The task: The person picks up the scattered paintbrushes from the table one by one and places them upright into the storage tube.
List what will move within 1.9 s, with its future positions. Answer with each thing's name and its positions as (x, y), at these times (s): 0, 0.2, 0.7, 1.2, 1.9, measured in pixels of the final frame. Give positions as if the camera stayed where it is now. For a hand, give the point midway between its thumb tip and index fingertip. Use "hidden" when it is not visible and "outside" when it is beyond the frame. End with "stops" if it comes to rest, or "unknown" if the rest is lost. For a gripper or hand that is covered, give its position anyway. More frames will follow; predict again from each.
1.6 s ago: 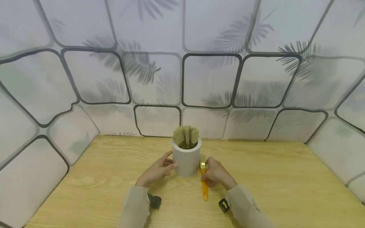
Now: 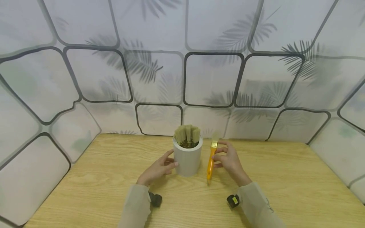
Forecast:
orange-handled paintbrush: (212, 158) (213, 155) (215, 146) (220, 136) (210, 125)
right hand: (215, 149) (216, 147) (219, 141) (224, 133) (212, 125)

